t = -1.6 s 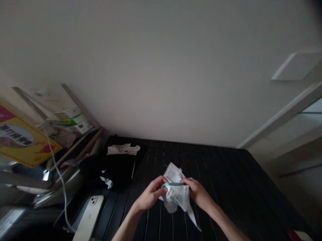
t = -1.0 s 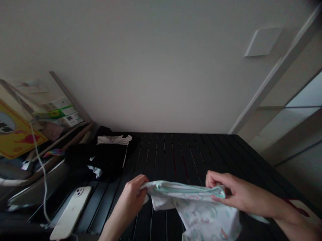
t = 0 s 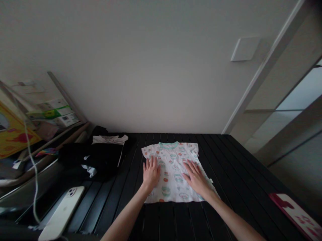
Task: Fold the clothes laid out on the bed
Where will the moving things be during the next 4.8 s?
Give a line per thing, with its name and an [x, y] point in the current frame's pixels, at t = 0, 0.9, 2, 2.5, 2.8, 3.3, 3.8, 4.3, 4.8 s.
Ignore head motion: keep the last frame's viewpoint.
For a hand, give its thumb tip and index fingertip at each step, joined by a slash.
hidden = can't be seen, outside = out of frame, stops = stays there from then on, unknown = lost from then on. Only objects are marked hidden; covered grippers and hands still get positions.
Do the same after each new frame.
white patterned baby shirt: [174, 173] [178, 177] [186, 177] [183, 177] [179, 176] [174, 175] [171, 175] [172, 179] [172, 184]
left hand: [159, 168]/[156, 159] [145, 149]/[145, 148] [181, 173]/[178, 161] [179, 179]/[176, 166] [220, 207]/[209, 193] [198, 199]/[201, 190] [180, 204]/[180, 199] [165, 226]/[167, 200] [158, 203]/[163, 191]
right hand: [184, 174]/[183, 164] [151, 203]/[145, 196] [200, 160]/[202, 159] [195, 154]/[196, 154] [195, 153]/[195, 151] [187, 148]/[183, 144] [169, 153]/[167, 147] [197, 226]/[183, 212] [196, 199]/[187, 194]

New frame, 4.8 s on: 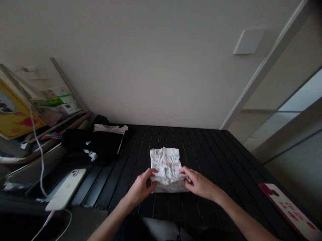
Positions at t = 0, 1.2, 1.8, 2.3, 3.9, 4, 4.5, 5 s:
white patterned baby shirt: [167, 169] [178, 156] [223, 147] [229, 150] stops
gray baby T-shirt: [92, 155] [92, 155] [92, 155] [92, 155] hidden hidden [162, 169] [154, 179]
black garment: [93, 145] [93, 145] [93, 145] [93, 145] [146, 166] [151, 167] [168, 164] [168, 159]
left hand: [152, 184]/[158, 174] [170, 153]/[171, 153] [223, 157]/[216, 137] [187, 155]/[186, 147] [156, 144]/[158, 142] [160, 147]/[162, 144] [152, 163]/[149, 151] [139, 143]/[140, 138]
right hand: [188, 181]/[180, 177] [191, 151]/[190, 150] [238, 141]/[237, 141] [213, 152]/[213, 150] [160, 163]/[163, 146] [167, 157]/[165, 149] unknown

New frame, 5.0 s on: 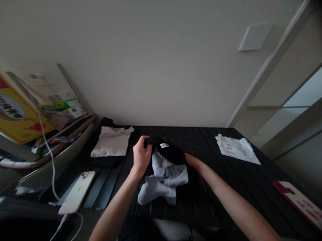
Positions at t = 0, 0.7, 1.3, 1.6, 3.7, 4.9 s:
gray baby T-shirt: [164, 179] [164, 182] [193, 151] [191, 151] [173, 144] [176, 172]
black garment: [177, 159] [173, 157] [158, 167] [133, 158] [123, 155] [123, 155]
left hand: [149, 144]/[149, 139] [161, 149]/[162, 144] [161, 158]/[162, 155] [133, 145]/[132, 142] [158, 143]/[154, 139] [158, 140]/[161, 138]

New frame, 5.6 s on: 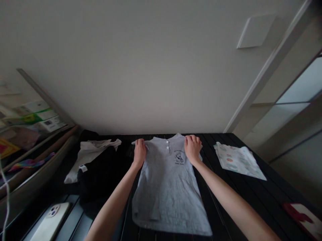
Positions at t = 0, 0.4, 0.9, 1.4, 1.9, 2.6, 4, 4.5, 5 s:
gray baby T-shirt: [169, 184] [172, 184] [173, 186] [178, 186] [186, 187] [183, 186] [168, 195] [168, 193] [164, 193]
left hand: [144, 145]/[145, 140] [160, 162]/[156, 154] [146, 155]/[140, 149] [141, 153]/[142, 147] [162, 139]/[160, 136] [174, 160]/[170, 153] [157, 159]/[150, 150] [161, 159]/[162, 155] [156, 157]/[158, 146]
right hand: [186, 140]/[185, 137] [179, 155]/[181, 147] [172, 168]/[173, 158] [144, 234]/[144, 214] [179, 221]/[170, 211] outside/[158, 206] [159, 152]/[159, 151] [174, 177]/[173, 174] [186, 213]/[178, 210]

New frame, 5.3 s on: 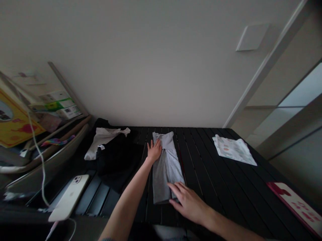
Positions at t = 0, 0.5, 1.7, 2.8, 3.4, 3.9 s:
gray baby T-shirt: [167, 169] [168, 166] [168, 169] [188, 161] [245, 144] [239, 147]
left hand: [161, 147]/[161, 140] [163, 188]/[167, 173] [155, 158]/[152, 146] [176, 157]/[175, 158] [229, 145]/[216, 135] [207, 158]/[210, 150]
right hand: [172, 199]/[166, 185] [188, 201]/[176, 188] [176, 153]/[175, 145] [196, 155]/[196, 155] [251, 138]/[248, 135] [249, 147]/[247, 145]

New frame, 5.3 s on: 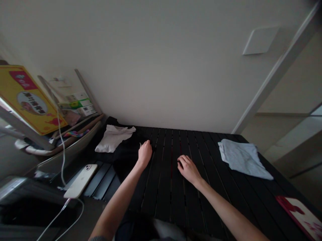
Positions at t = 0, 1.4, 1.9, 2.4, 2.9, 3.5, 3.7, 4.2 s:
black garment: [130, 155] [174, 153] [181, 145] [175, 159] [169, 173] [172, 175] [176, 172] [176, 171]
left hand: [149, 145]/[151, 145] [193, 176]/[199, 177] [151, 145]/[152, 139] [160, 159]/[161, 155] [167, 156]/[162, 156] [160, 147]/[161, 148] [162, 150]/[163, 150] [177, 167]/[173, 155]
right hand: [180, 163]/[176, 161] [184, 152]/[184, 150] unknown

